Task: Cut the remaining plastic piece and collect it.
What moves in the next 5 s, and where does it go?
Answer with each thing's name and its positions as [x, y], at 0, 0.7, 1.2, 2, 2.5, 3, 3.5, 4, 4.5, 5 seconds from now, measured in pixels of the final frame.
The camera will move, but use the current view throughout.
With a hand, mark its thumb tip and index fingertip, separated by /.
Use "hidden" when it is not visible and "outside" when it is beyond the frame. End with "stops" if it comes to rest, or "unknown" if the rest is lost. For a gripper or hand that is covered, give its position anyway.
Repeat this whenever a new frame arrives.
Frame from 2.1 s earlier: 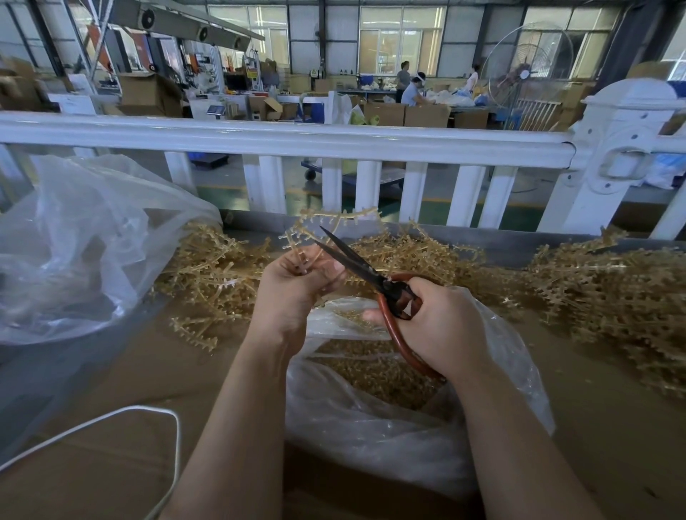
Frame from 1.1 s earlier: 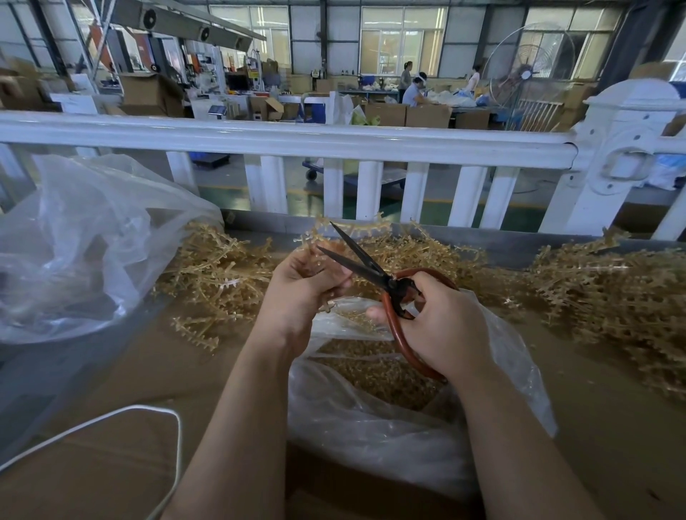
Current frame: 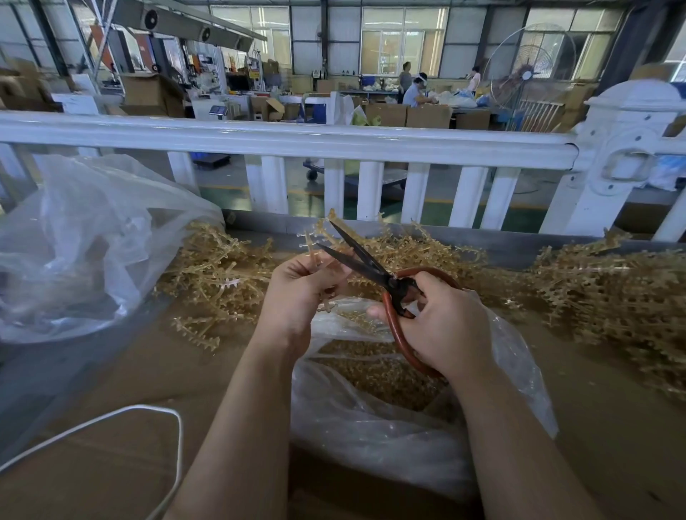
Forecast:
gold plastic sprig: [332, 247] [337, 248] [336, 249] [335, 244] [337, 243] [345, 244] [348, 256] [350, 260] [352, 263] [357, 269]
left hand: [354, 269]/[357, 259] [348, 265]/[346, 265] [338, 256]/[344, 259] [343, 265]/[331, 253] [340, 261]/[329, 249] [345, 265]/[338, 263] [349, 270]/[353, 265] [353, 267]/[352, 261] [354, 270]/[353, 268] [348, 266]/[345, 258]
right hand: [368, 307]/[396, 297] [373, 302]/[405, 304] [374, 300]/[406, 305] [372, 303]/[397, 297] [375, 296]/[404, 302] [371, 302]/[398, 296] [369, 309]/[397, 302] [371, 300]/[408, 304] [373, 301]/[404, 306] [379, 300]/[394, 297]

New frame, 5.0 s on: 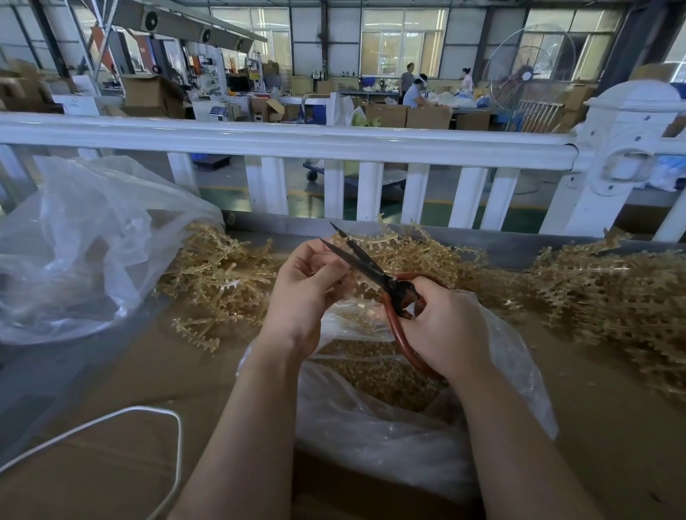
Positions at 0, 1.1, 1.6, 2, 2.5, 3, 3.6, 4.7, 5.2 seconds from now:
red-handled scissors: [390, 286] [387, 291] [387, 291] [389, 291] [388, 287] [391, 283] [392, 283] [419, 268] [408, 270]
gold plastic sprig: [356, 270] [347, 269] [349, 282] [349, 286] [354, 296] [360, 297] [361, 297] [363, 275] [368, 271]
left hand: [347, 267]/[344, 259] [330, 254]/[310, 242] [337, 267]/[329, 250] [331, 260]/[333, 259] [348, 266]/[350, 260] [357, 260]/[357, 268] [355, 260]/[361, 266] [336, 261]/[339, 257] [346, 257]/[348, 255]
right hand: [378, 301]/[394, 298] [366, 316]/[390, 308] [364, 310]/[389, 306] [368, 313]/[391, 308] [366, 307]/[402, 318] [380, 298]/[404, 312] [376, 299]/[403, 316] [393, 277]/[408, 302] [379, 284]/[386, 294]

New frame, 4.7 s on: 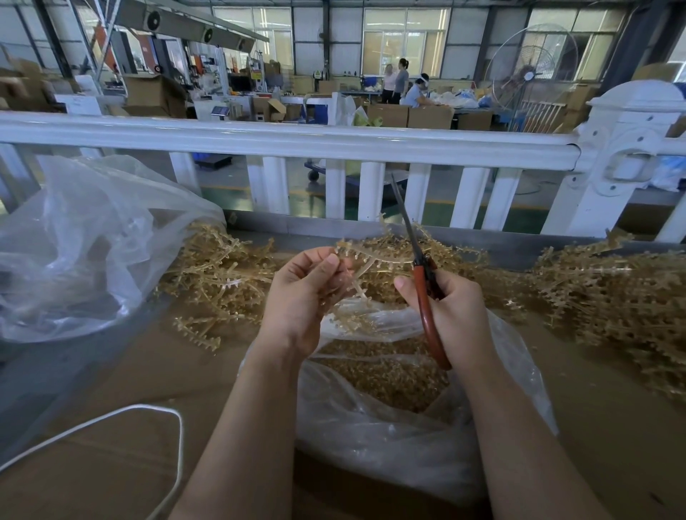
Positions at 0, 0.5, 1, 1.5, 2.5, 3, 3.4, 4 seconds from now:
red-handled scissors: [420, 268] [410, 270] [421, 262] [445, 256] [386, 282] stops
gold plastic sprig: [364, 274] [369, 271] [378, 269] [392, 263] [347, 240] [343, 241] [342, 240] [352, 239]
left hand: [337, 260]/[340, 257] [347, 257]/[349, 255] [353, 248]/[350, 256] [395, 294]/[395, 296] [346, 269]/[351, 249] [347, 268]/[351, 253] [347, 269]/[351, 255] [355, 272]/[362, 265]
right hand: [395, 277]/[409, 301] [380, 284]/[387, 294] [393, 278]/[397, 292] [414, 266]/[414, 286] [363, 307]/[393, 300] [365, 307]/[400, 309] [367, 309]/[402, 311] [368, 306]/[399, 305]

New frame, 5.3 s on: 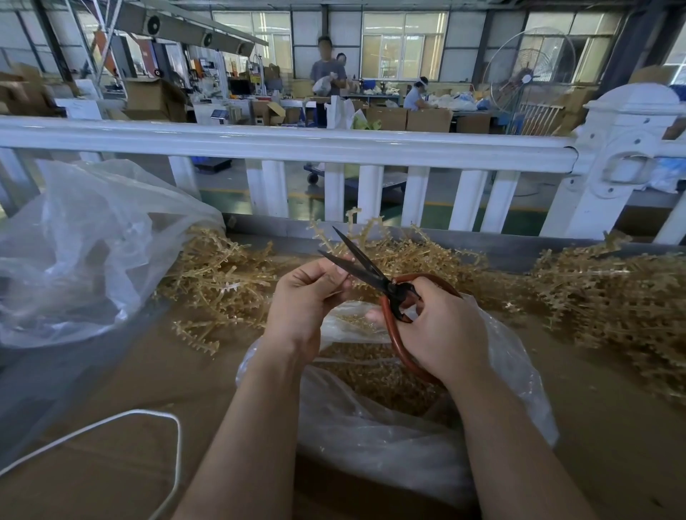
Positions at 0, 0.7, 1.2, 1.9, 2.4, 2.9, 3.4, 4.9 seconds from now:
gold plastic sprig: [352, 247] [351, 240] [353, 243] [349, 243] [350, 251] [356, 250] [355, 254] [362, 256]
left hand: [345, 271]/[351, 274] [348, 270]/[355, 268] [349, 272]/[345, 275] [352, 273]/[352, 272] [338, 254]/[339, 260] [338, 266]/[342, 254] [333, 271]/[322, 244] [344, 272]/[337, 257]
right hand: [368, 312]/[395, 299] [367, 307]/[398, 307] [371, 303]/[398, 302] [370, 307]/[399, 308] [366, 310]/[400, 313] [367, 311]/[395, 305] [366, 311]/[392, 303] [368, 307]/[397, 307]

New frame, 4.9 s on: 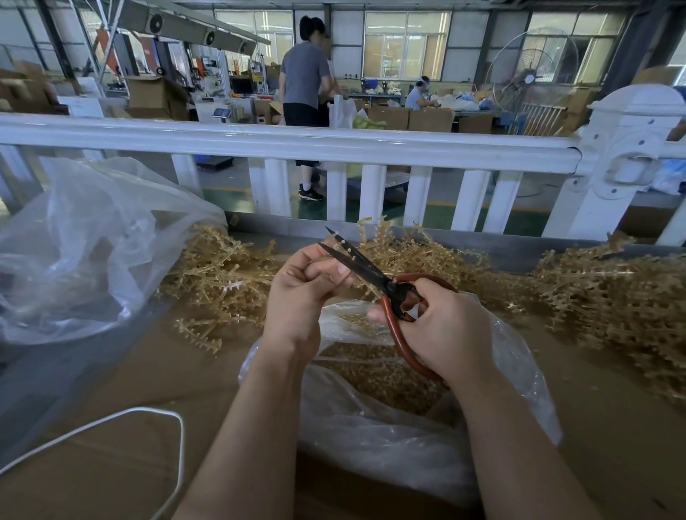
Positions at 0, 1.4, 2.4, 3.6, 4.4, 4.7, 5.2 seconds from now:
gold plastic sprig: [364, 255] [368, 269] [370, 272] stops
left hand: [347, 271]/[340, 256] [355, 280]/[358, 277] [349, 269]/[354, 268] [354, 276]/[356, 275] [350, 276]/[351, 275] [347, 277]/[348, 282] [347, 264]/[351, 277]
right hand: [370, 306]/[399, 307] [367, 309]/[394, 296] stops

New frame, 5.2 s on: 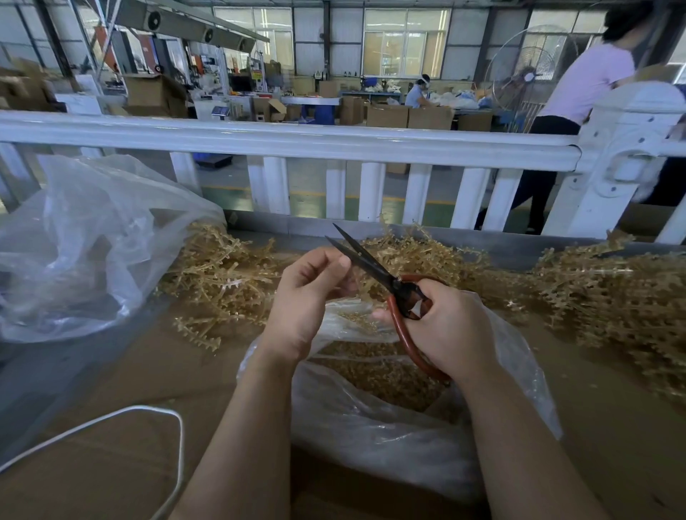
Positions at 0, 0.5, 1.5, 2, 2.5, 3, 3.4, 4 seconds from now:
red-handled scissors: [396, 285] [392, 287] [406, 278] [409, 274] [423, 267] [433, 261] [440, 257] [416, 269]
gold plastic sprig: [370, 273] [367, 275] [365, 271] [373, 269] [380, 267] [373, 278] [367, 288] [322, 240]
left hand: [346, 263]/[350, 276] [345, 265]/[353, 271] [328, 252]/[334, 247] [341, 255]/[348, 251] [340, 261]/[349, 256] [356, 270]/[353, 275] [383, 300]/[396, 318] [346, 257]/[350, 242]
right hand: [375, 309]/[391, 294] [371, 306]/[392, 299] [378, 294]/[398, 307] [383, 292]/[390, 303] [394, 282]/[397, 289] [405, 282]/[408, 283] [408, 278]/[411, 282] [386, 284]/[398, 283]

